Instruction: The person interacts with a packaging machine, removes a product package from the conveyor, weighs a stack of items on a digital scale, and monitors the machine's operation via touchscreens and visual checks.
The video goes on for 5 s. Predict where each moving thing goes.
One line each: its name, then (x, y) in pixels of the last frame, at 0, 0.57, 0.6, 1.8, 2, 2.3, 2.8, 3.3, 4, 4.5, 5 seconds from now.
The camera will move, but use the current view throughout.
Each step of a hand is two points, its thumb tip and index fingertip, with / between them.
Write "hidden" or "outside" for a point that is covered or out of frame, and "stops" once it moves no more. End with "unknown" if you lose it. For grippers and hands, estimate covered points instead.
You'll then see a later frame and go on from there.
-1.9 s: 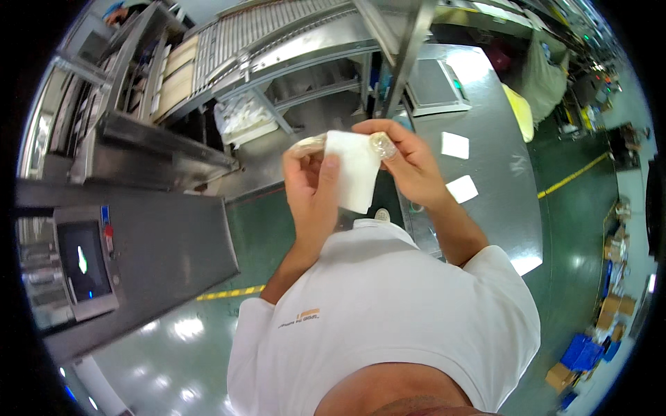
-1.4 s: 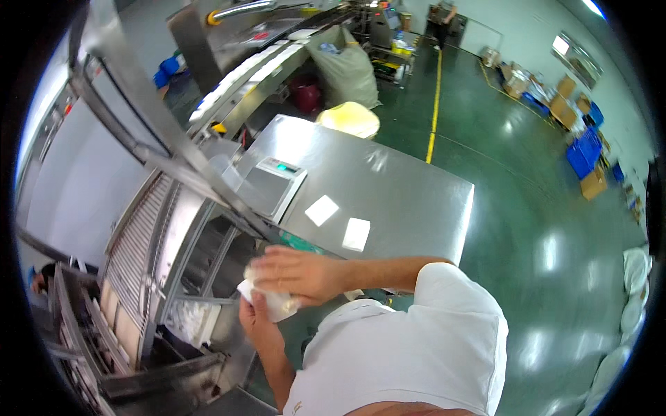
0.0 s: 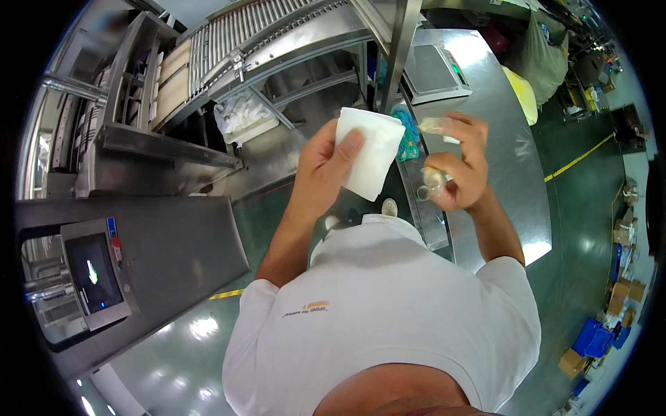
stack of white folded wipes: (368, 152) (392, 160) (392, 159) (399, 157) (397, 156) (440, 167) hidden hidden hidden hidden hidden
left hand: (357, 133)/(369, 127) (377, 148)/(390, 139) (379, 150)/(391, 138) (395, 162)/(392, 135) (387, 175)/(385, 144) (408, 189)/(409, 161) (372, 209)/(366, 196) (301, 245)/(309, 245) (239, 281)/(245, 275) (236, 277)/(236, 270) (225, 292)/(228, 288)
right hand: (429, 172)/(428, 152) (417, 148)/(428, 108) (418, 149)/(431, 108) (414, 150)/(405, 118) (411, 147)/(400, 121) (449, 167)/(446, 162) (475, 146)/(479, 145) (405, 151)/(412, 149) (198, 233)/(196, 230) (197, 232)/(197, 231) (206, 263)/(205, 259)

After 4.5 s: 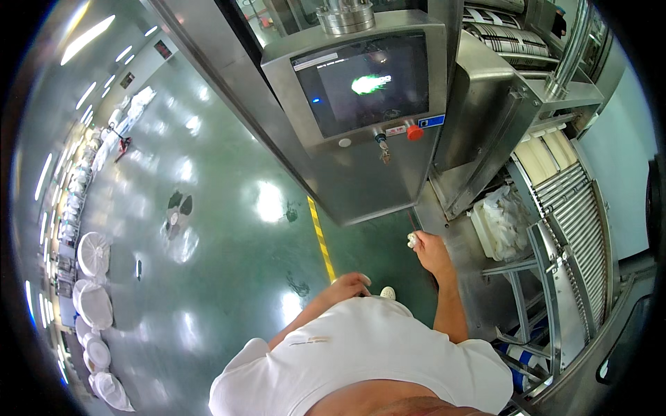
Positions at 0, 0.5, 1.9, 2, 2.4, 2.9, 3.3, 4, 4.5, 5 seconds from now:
left hand: (363, 286)/(369, 284) (340, 263)/(344, 264) (360, 273)/(361, 274) (361, 271)/(362, 273) (359, 269)/(360, 271) stops
right hand: (414, 241)/(415, 238) (374, 242)/(377, 238) (384, 272)/(388, 266) (385, 272)/(389, 266) (382, 271)/(387, 265) (380, 271)/(385, 265) (381, 271)/(387, 265) (390, 265)/(394, 259) stops

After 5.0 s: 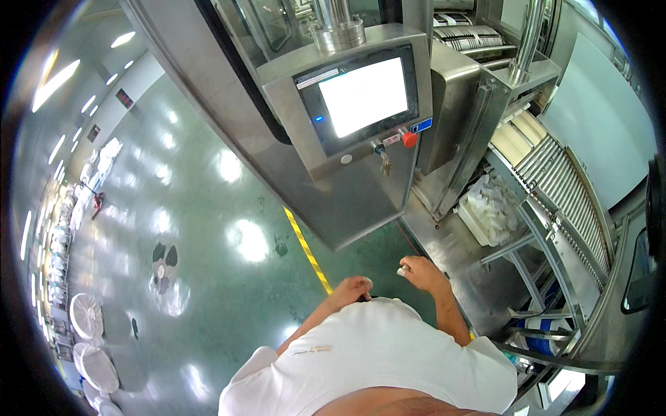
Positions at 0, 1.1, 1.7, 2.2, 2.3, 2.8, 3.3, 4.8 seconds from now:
left hand: (371, 286)/(372, 287) (366, 286)/(366, 288) (363, 286)/(365, 287) (341, 287)/(344, 287) (327, 285)/(329, 284) (239, 236)/(244, 237) (226, 190)/(229, 192) (294, 160)/(294, 165)
right hand: (402, 273)/(404, 266) (399, 135)/(419, 110) (361, 137)/(369, 101) (334, 199)/(338, 162) (287, 256)/(280, 233) (215, 194)/(212, 185) (282, 89)/(294, 79) (425, 124)/(430, 126)

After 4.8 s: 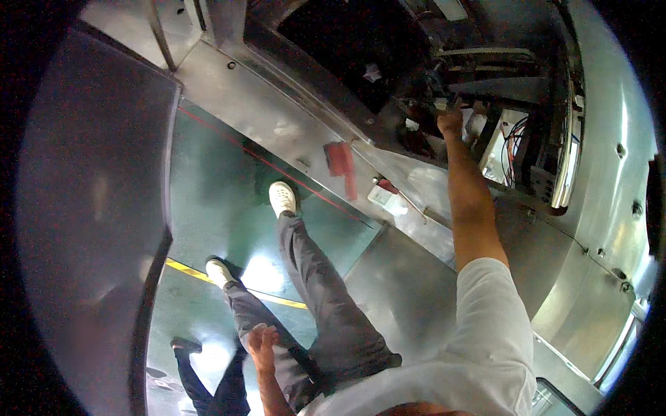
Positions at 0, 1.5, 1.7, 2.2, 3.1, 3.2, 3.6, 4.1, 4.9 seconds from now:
left hand: (266, 330)/(265, 327) (236, 351)/(237, 349) (199, 341)/(198, 337) (308, 385)/(306, 377) (367, 404)/(362, 398) (372, 402)/(367, 396) (389, 387)/(385, 383) (411, 376)/(407, 374) (436, 357)/(432, 356)
right hand: (455, 102)/(452, 96) (383, 177)/(397, 167) (310, 293)/(309, 285) (299, 356)/(299, 356) (343, 389)/(340, 388) (327, 393)/(325, 395) (341, 396)/(340, 397) (415, 361)/(414, 360) (448, 339)/(446, 338)

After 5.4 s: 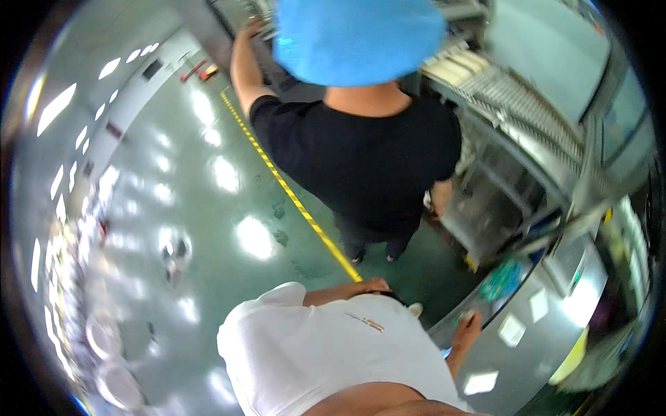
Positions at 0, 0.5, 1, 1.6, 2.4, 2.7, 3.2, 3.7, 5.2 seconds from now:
left hand: (391, 292)/(383, 294) (391, 302)/(385, 302) (377, 315)/(374, 316) (371, 314)/(367, 314) (379, 276)/(377, 281) (390, 266)/(389, 269) (426, 233)/(425, 237) (450, 196)/(450, 202) (464, 142)/(466, 148)
right hand: (467, 316)/(470, 311) (460, 327)/(462, 330) (458, 326)/(461, 328) (460, 322)/(462, 324) (460, 327)/(462, 333) (465, 291)/(467, 294) (495, 202)/(493, 203) (505, 183)/(500, 187) (509, 158)/(511, 161)

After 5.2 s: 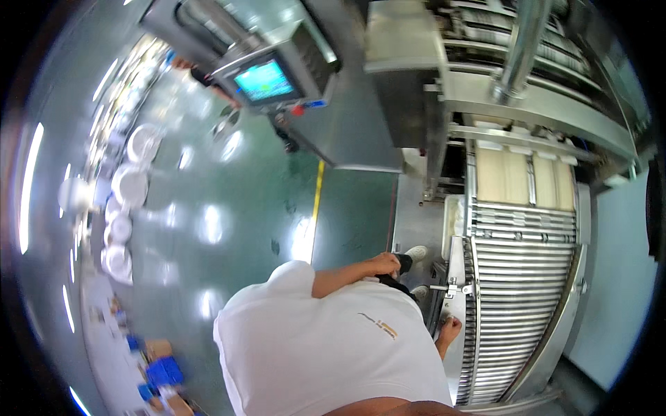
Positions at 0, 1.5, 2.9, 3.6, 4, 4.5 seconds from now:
left hand: (398, 268)/(395, 273) (404, 265)/(405, 264) (411, 270)/(408, 273) (417, 268)/(414, 271) (417, 268)/(413, 273) (422, 267)/(420, 273)
right hand: (450, 316)/(451, 318) (444, 305)/(443, 309) (448, 306)/(447, 312) (453, 307)/(451, 312) (454, 306)/(453, 311) (459, 306)/(461, 311)

